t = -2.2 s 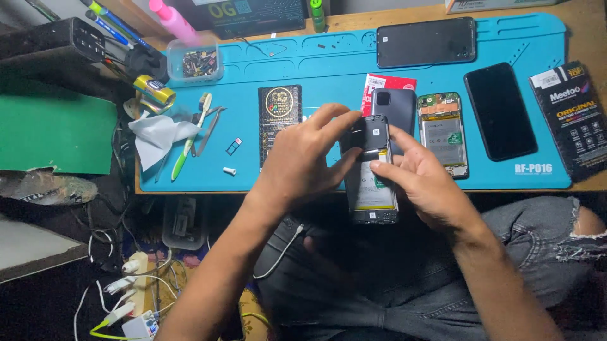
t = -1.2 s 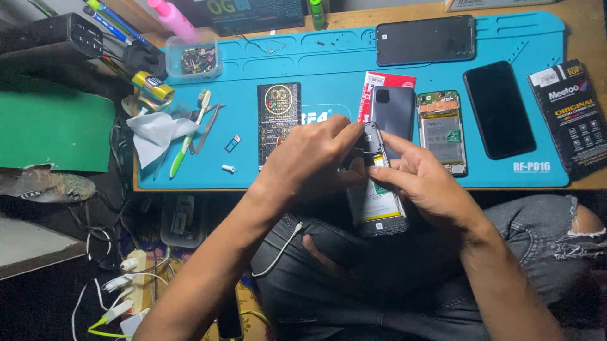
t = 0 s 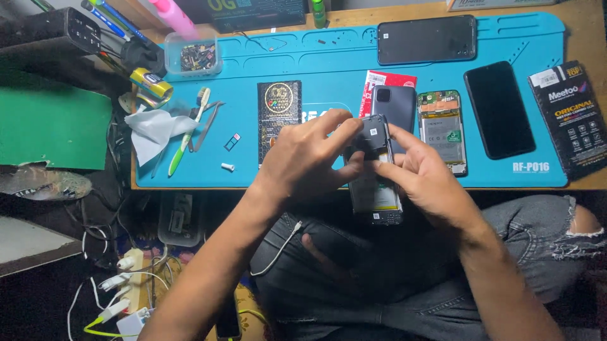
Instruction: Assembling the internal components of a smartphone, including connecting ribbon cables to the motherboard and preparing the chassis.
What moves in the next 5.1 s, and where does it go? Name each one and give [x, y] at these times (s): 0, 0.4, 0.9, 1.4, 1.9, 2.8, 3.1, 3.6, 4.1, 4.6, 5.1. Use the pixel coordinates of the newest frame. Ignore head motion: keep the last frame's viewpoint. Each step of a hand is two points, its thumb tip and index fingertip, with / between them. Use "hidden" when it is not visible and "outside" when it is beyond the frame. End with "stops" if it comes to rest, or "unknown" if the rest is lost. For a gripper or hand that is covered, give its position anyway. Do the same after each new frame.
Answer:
black plastic motherboard cover: [366, 137] [286, 125] [273, 126] [270, 119] stops
small precision screwdriver: hidden hidden hidden [248, 95] [250, 89] [255, 78] stops
left hand: [359, 154]/[359, 128] [289, 136]/[272, 121] [275, 135]/[258, 124] [240, 112]/[242, 90] [263, 93]/[275, 70] [354, 157]/[349, 135] [358, 144]/[355, 135] [369, 137]/[362, 134] [371, 154]/[370, 148] [370, 166]/[370, 159] [345, 145]/[348, 141]
right hand: [371, 168]/[367, 120] [378, 167]/[378, 123] [379, 164]/[378, 126] [380, 167]/[377, 130] [377, 171]/[376, 132] [374, 167]/[376, 131] [372, 172]/[376, 134] [368, 173]/[370, 134] [367, 178]/[368, 134] [368, 182]/[367, 141] [364, 182]/[364, 137]

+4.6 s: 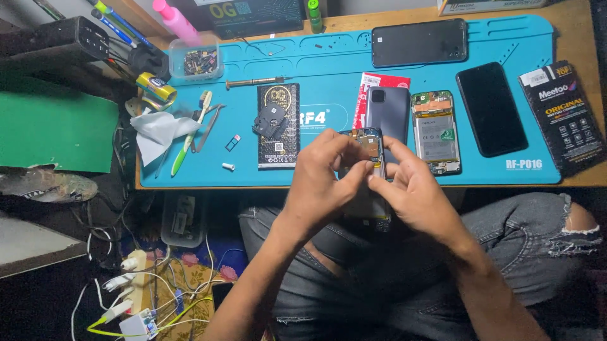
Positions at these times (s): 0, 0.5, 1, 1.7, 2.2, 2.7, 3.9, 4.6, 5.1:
opened smartphone with blue motherboard: [366, 178] [364, 178] [362, 175] [361, 177] [361, 177] [448, 206] [366, 202] [580, 234] [563, 246]
tiny phone camera module: hidden hidden hidden hidden hidden [377, 150] hidden [365, 161] [388, 174]
left hand: [366, 163]/[366, 156] [342, 143]/[344, 138] [356, 136]/[351, 135] [354, 137]/[350, 137] [348, 137]/[345, 137] [376, 153]/[372, 147] [346, 160]/[341, 157] [366, 165]/[362, 152] [390, 178]/[382, 155]
right hand: [365, 179]/[364, 140] [361, 179]/[361, 136] [360, 174]/[365, 131] [362, 174]/[363, 131] [363, 176]/[363, 135] [451, 200]/[462, 157] [367, 202]/[366, 158] [596, 229]/outside [584, 246]/[602, 230]

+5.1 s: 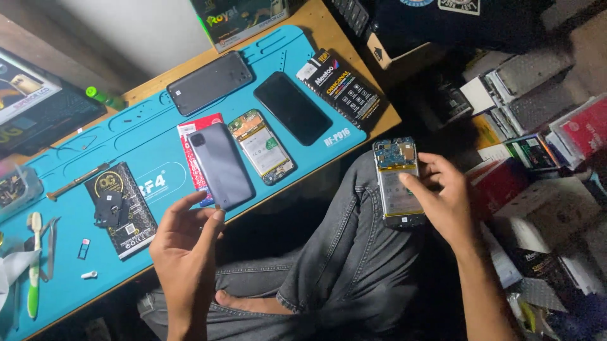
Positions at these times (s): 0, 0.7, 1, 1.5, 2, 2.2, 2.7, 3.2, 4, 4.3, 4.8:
white cleaning cloth: [11, 273] [11, 273] [11, 273] [5, 265] [14, 254] [131, 262] [174, 255] [181, 265] [199, 266] [196, 265] [216, 262]
tiny phone camera module: [218, 207] [209, 220] [205, 225] [212, 210] [193, 210] [175, 226] [180, 245] [152, 260] [191, 245] [188, 244] [183, 246]
left hand: [219, 211]/[206, 194] [236, 222]/[207, 201] [192, 236]/[166, 217] [13, 272]/outside outside [78, 304]/[84, 291] [129, 263]/[123, 252] [143, 262]/[137, 269] [170, 258]/[169, 250] [172, 256]/[170, 249] [193, 248]/[189, 246]
right hand: [404, 178]/[412, 158] [286, 210]/[282, 198] [215, 222]/[215, 217] [215, 208]/[216, 207] [197, 206]/[192, 206] [181, 225]/[177, 222] [190, 249]/[186, 244] [183, 269]/[175, 261] [204, 234]/[202, 227] [199, 238]/[200, 232] [177, 254]/[176, 250]

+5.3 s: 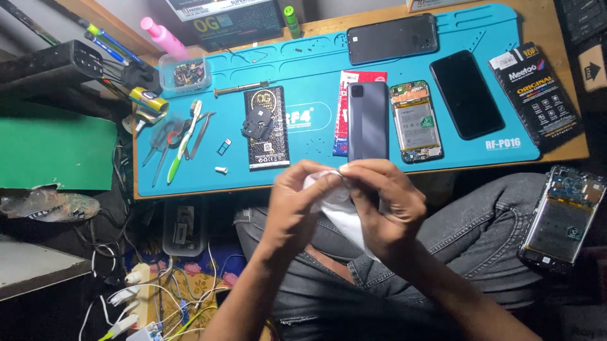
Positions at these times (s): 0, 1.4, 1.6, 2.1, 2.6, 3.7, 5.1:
white cleaning cloth: [340, 207] [330, 195] [336, 196] [338, 197] [316, 189] [182, 144] [173, 144]
tiny phone camera module: [339, 172] [339, 166] [338, 166] [336, 167] [333, 167] [342, 158] [468, 177]
left hand: [341, 176]/[334, 173] [335, 170]/[335, 165] [341, 171]/[336, 164] [339, 171]/[332, 161] [328, 168]/[331, 170] [149, 112]/[134, 105] [467, 175]/[464, 173]
right hand: [344, 176]/[342, 175] [343, 167]/[342, 164] [343, 168]/[342, 163] [335, 170]/[337, 167] [336, 169]/[334, 172] [345, 162]/[344, 155] [579, 221]/outside

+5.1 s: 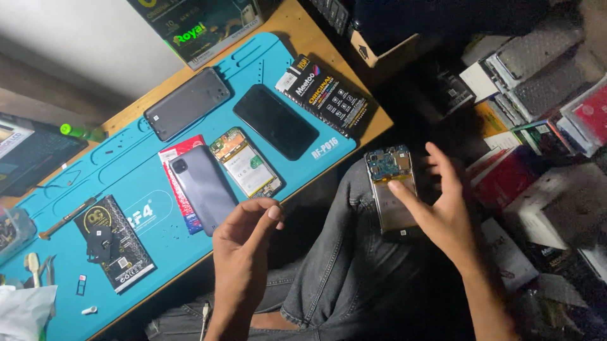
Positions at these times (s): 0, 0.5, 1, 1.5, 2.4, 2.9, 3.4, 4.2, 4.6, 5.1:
opened smartphone with blue motherboard: [395, 192] [393, 190] [247, 256] [202, 291] [203, 297] [203, 298] [197, 302] [177, 329] outside outside
tiny phone camera module: [281, 208] [276, 214] [175, 252] [149, 269] hidden hidden hidden hidden hidden hidden
left hand: [277, 209]/[279, 205] [275, 221]/[274, 215] [169, 254]/[176, 249] [144, 273]/[151, 266] [145, 274]/[157, 263] [149, 276]/[158, 263] [145, 276]/[152, 264] [104, 322]/[125, 298] outside/[99, 337] outside
right hand: [396, 186]/[427, 145] [387, 191]/[405, 166] [240, 256]/[240, 225] [200, 291]/[199, 257] [200, 298]/[198, 262] [198, 299]/[199, 260] [192, 303]/[192, 265] [172, 326]/[176, 282] [160, 325]/[159, 300] [170, 323]/[165, 292]

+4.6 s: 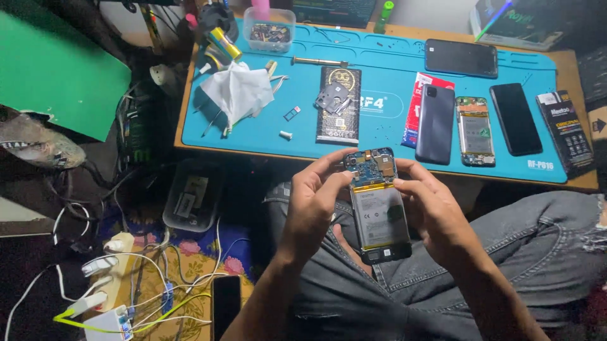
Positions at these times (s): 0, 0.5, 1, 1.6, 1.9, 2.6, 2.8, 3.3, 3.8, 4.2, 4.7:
opened smartphone with blue motherboard: [377, 206] [382, 211] [430, 195] [461, 180] [456, 179] [450, 184] [447, 184] [446, 185] [447, 185] [443, 183] [442, 184]
left hand: [347, 171]/[359, 151] [359, 188]/[366, 158] [420, 182]/[407, 154] [462, 167]/[449, 152] [461, 159]/[450, 152] [450, 164]/[441, 157] [446, 163]/[436, 156] [437, 164]/[434, 167] [442, 164]/[441, 170] [440, 162]/[436, 166] [446, 163]/[439, 162]
right hand: [396, 181]/[380, 166] [392, 187]/[385, 164] [439, 173]/[432, 154] [466, 177]/[466, 146] [460, 175]/[463, 144] [454, 178]/[456, 146] [452, 178]/[454, 145] [447, 164]/[444, 149] [447, 164]/[445, 150] [443, 172]/[442, 149] [444, 181]/[443, 149]

